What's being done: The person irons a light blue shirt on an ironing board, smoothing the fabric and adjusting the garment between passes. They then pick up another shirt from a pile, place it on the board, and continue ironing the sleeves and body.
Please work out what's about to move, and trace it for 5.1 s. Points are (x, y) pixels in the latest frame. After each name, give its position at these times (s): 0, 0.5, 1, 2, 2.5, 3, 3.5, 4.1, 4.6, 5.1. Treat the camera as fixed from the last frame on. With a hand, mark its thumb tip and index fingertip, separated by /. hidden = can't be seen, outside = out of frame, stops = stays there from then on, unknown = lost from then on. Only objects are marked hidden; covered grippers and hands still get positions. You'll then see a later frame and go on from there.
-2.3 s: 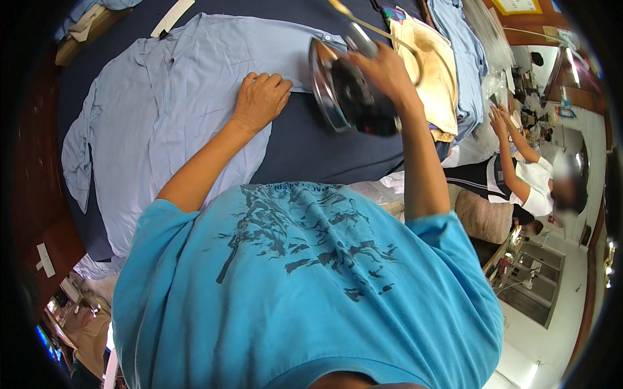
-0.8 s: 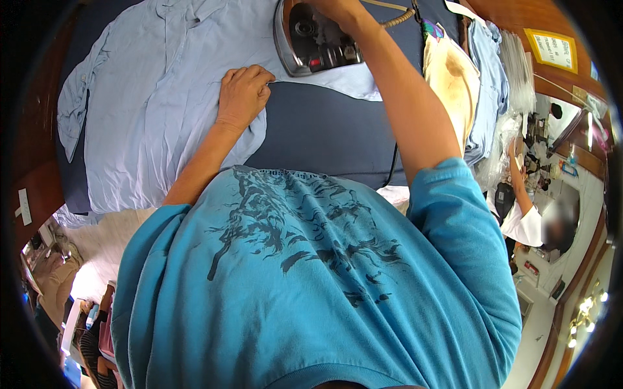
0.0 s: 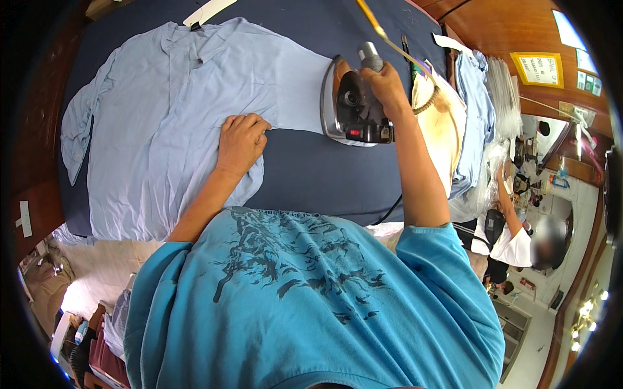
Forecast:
light blue shirt: (180, 117) (178, 116) (176, 120) (147, 173) (161, 237) (169, 251) hidden (188, 115) (202, 119) (182, 92)
steam iron: (356, 102) (324, 97) (351, 110) (440, 141) (440, 136) stops
left hand: (261, 132)/(268, 127) (260, 135)/(267, 130) (261, 134)/(267, 130) (160, 217)/(157, 200) (261, 256)/(227, 189) (118, 322)/(91, 270) unknown
right hand: (356, 76)/(362, 71) (318, 64)/(327, 57) (349, 85)/(356, 73) (449, 112)/(449, 112) (311, 83)/(308, 78) (123, 143)/(123, 124) unknown

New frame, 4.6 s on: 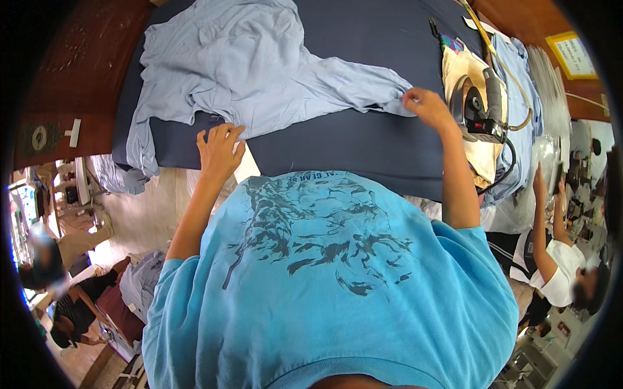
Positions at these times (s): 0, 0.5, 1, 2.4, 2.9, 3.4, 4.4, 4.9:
light blue shirt: (238, 68) (228, 53) (232, 57) (240, 57) (233, 55) (232, 51) (233, 61) (237, 58)
left hand: (239, 137)/(243, 124) (309, 51)/(313, 48) (309, 56)/(310, 48) (324, 102)/(330, 87) (292, 97)/(296, 95) (323, 35)/(325, 35) (352, 72)/(352, 50) (359, 73)/(374, 60)
right hand: (410, 96)/(409, 95) (387, 56)/(392, 54) (396, 48)/(394, 53) (364, 96)/(368, 83) (385, 59)/(386, 58) (399, 51)/(404, 50) (393, 71)/(388, 56) (403, 69)/(403, 57)

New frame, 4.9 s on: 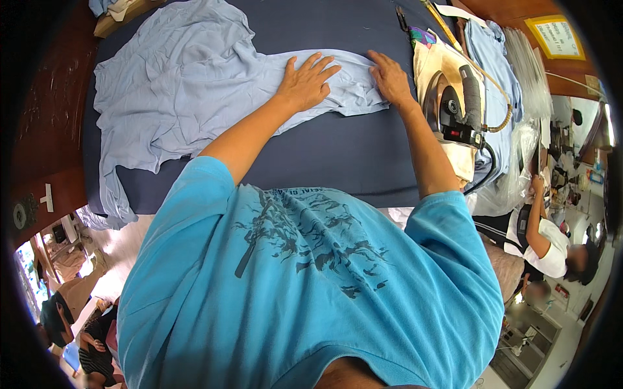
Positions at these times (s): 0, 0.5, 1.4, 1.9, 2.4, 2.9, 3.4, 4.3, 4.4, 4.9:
light blue shirt: (190, 88) (185, 89) (194, 98) (193, 104) (197, 109) (197, 110) (197, 109) (187, 98) stops
left hand: (321, 84)/(337, 67) (323, 83)/(337, 66) (236, 146)/(220, 131) (222, 145)/(203, 122) (223, 151)/(208, 132) (278, 137)/(275, 129) (282, 145)/(276, 142) (284, 81)/(272, 57) (267, 78)/(257, 55) (273, 62)/(271, 57)
right hand: (369, 72)/(368, 58) (361, 50)/(364, 43) (331, 72)/(331, 53) (333, 70)/(333, 50) (332, 74)/(332, 53) (319, 108)/(321, 103) (305, 88)/(297, 68) (384, 55)/(396, 32) (445, 69)/(471, 59) (456, 82)/(462, 73)

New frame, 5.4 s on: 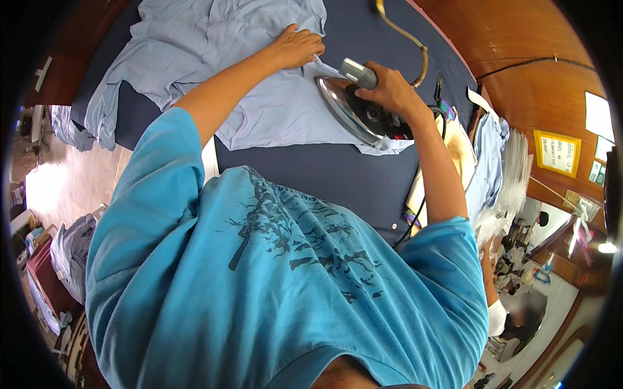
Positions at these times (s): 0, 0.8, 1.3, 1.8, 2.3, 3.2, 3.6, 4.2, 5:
light blue shirt: (229, 44) (239, 76) (237, 82) (239, 83) (242, 84) (243, 84) (247, 80) (249, 83) (247, 72)
steam iron: (362, 107) (348, 102) (318, 135) (325, 127) (316, 120) (351, 102) (362, 98) (342, 121) (318, 129)
left hand: (312, 60)/(313, 54) (280, 148)/(293, 138) (226, 144)/(230, 138) (236, 118)/(235, 100) (228, 116)/(226, 98) (301, 141)/(307, 125) (295, 149)/(297, 144) (260, 148)/(260, 136) (249, 146)/(250, 135)
right hand: (361, 92)/(366, 68) (335, 74)/(346, 60) (308, 128)/(307, 107) (323, 116)/(327, 95) (309, 108)/(316, 87) (340, 74)/(350, 56) (356, 79)/(363, 65) (348, 126)/(344, 105) (308, 127)/(309, 104)

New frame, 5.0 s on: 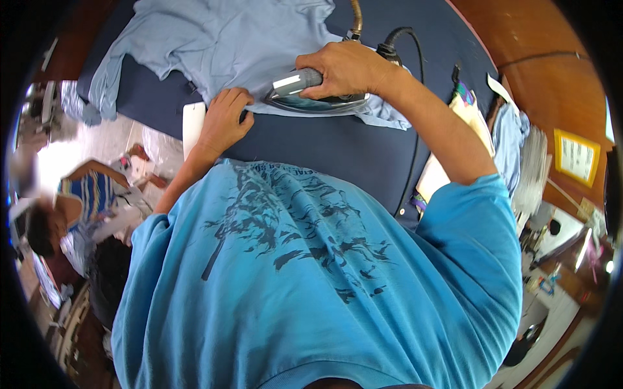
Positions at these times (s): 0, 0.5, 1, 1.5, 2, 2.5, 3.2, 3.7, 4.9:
light blue shirt: (248, 39) (253, 47) (237, 26) (219, 34) outside (316, 46) (307, 27) hidden (262, 87)
steam iron: (316, 92) (466, 132) (472, 140) stops
left hand: (248, 114)/(250, 102) (219, 106)/(214, 91) (175, 73)/(162, 68) (182, 132)/(184, 110) unknown
right hand: (307, 91)/(310, 69) (480, 110)/(490, 108) (431, 88)/(442, 75) outside outside (342, 134)/(340, 126) (445, 81)/(435, 66) unknown

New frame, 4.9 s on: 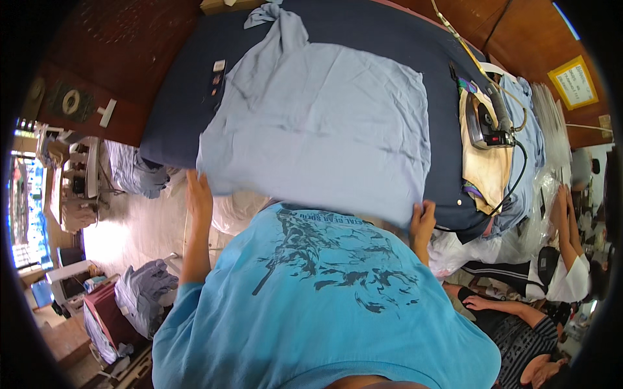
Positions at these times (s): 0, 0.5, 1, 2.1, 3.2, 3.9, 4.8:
light blue shirt: (316, 131) (318, 133) (320, 120) (342, 129) (342, 130) (345, 127) (355, 142)
left hand: (204, 174)/(195, 168) (234, 66)/(229, 53) (265, 39)/(259, 40) (301, 49)/(297, 46) (300, 51)/(294, 49) (301, 51)/(295, 48) (387, 87)/(398, 88)
right hand: (415, 205)/(420, 203) (418, 90)/(422, 77) (418, 88)/(424, 92) (422, 78)/(431, 82) (435, 83)/(436, 81) (434, 93)/(439, 97) (412, 124)/(414, 124)

